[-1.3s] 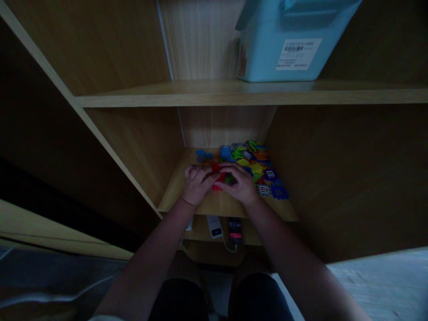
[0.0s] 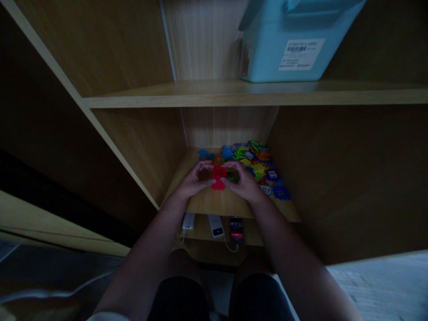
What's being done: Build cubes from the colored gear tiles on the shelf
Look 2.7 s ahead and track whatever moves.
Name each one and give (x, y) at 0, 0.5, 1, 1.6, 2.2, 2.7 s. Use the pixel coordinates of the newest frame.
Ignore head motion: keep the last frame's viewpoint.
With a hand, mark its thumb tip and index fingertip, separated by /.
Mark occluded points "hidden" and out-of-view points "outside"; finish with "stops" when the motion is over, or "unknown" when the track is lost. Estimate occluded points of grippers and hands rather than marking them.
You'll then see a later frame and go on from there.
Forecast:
stack of red gear tiles: (219, 177) (219, 178) (218, 178) (220, 178) (217, 179) (197, 178)
left hand: (216, 182)/(212, 164) (216, 182)/(212, 164) (216, 181)/(212, 164) (197, 162)/(198, 163) (207, 270)/(206, 260) outside
right hand: (222, 179)/(224, 167) (222, 180)/(223, 167) (222, 179)/(224, 168) (219, 192)/(221, 170) (217, 191)/(218, 171) (198, 189)/(201, 165)

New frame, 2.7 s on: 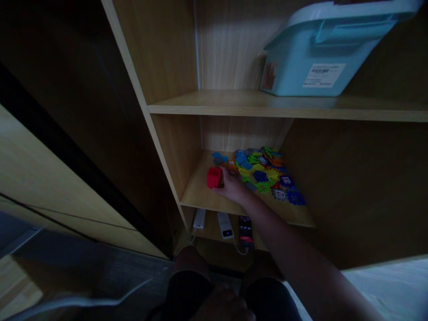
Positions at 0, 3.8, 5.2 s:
stack of red gear tiles: (214, 177) (192, 175) (192, 175)
left hand: outside/(250, 319) outside (232, 187)/(232, 185)
right hand: (214, 189)/(217, 167) (232, 199)/(231, 195) (256, 192)/(244, 191)

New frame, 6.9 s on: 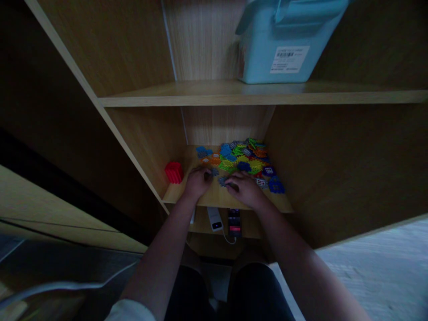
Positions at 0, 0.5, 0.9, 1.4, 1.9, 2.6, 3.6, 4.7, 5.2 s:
plain gray gear tile: (215, 172) (214, 172) (217, 175) (221, 181) (223, 182) (224, 183) (225, 184) (224, 184) hidden
gray gear tile with white print: (261, 182) (261, 182) (261, 182) (261, 182) (261, 182) (261, 182) hidden (250, 164) (232, 171)
left hand: (210, 177)/(213, 175) (210, 177)/(212, 175) (212, 179)/(215, 175) (218, 188)/(221, 175) (218, 189)/(221, 175) (218, 189)/(221, 175) (217, 189)/(221, 176) (217, 189)/(221, 176) (223, 184)/(220, 167)
right hand: (229, 186)/(226, 185) (223, 194)/(225, 188) (227, 186)/(228, 179) (226, 188)/(226, 183) (227, 189)/(226, 177) (227, 189)/(226, 177) (236, 179)/(234, 177) (251, 167)/(256, 158) (233, 174)/(239, 168)

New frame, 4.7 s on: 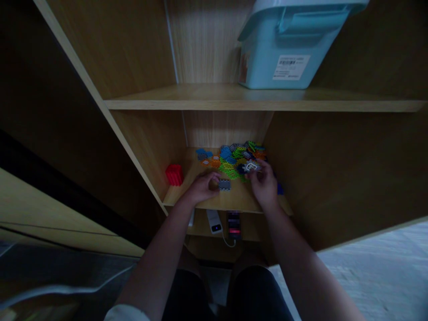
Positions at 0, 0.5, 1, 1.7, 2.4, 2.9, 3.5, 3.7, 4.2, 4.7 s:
gray gear tile with white print: (250, 167) (233, 174) (225, 177) (225, 181) stops
left hand: (218, 191)/(221, 179) (224, 187)/(220, 170) (225, 186)/(222, 173) (223, 196)/(221, 171) (221, 191)/(222, 174) stops
right hand: (252, 170)/(256, 161) (234, 177)/(239, 170) (229, 184)/(231, 172) (229, 187)/(229, 178) (229, 190)/(227, 180) (230, 190)/(227, 179) (229, 191)/(228, 179) (229, 191)/(227, 178) (229, 191)/(227, 178) (236, 190)/(233, 179)

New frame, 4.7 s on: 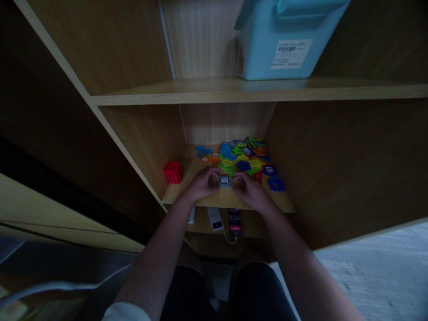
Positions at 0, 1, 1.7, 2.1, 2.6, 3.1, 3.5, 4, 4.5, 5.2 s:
gray gear tile with white print: (247, 152) (247, 152) (247, 152) (242, 154) (235, 156) (224, 172) (223, 173) (223, 177) (224, 179) (225, 181)
left hand: (219, 187)/(222, 173) (219, 188)/(222, 173) (213, 179)/(216, 172) (211, 177)/(215, 175) (212, 174)/(214, 166) (219, 176)/(223, 170) (219, 176)/(223, 172) (212, 179)/(219, 171) (219, 185)/(221, 172) (223, 189)/(224, 173)
right hand: (236, 187)/(233, 176) (236, 188)/(232, 178) (241, 178)/(237, 173) (240, 161)/(240, 160) (243, 157)/(240, 156) (230, 176)/(229, 173) (228, 177)/(229, 174) (227, 184)/(229, 177) (228, 185)/(229, 178) (228, 187)/(228, 177)

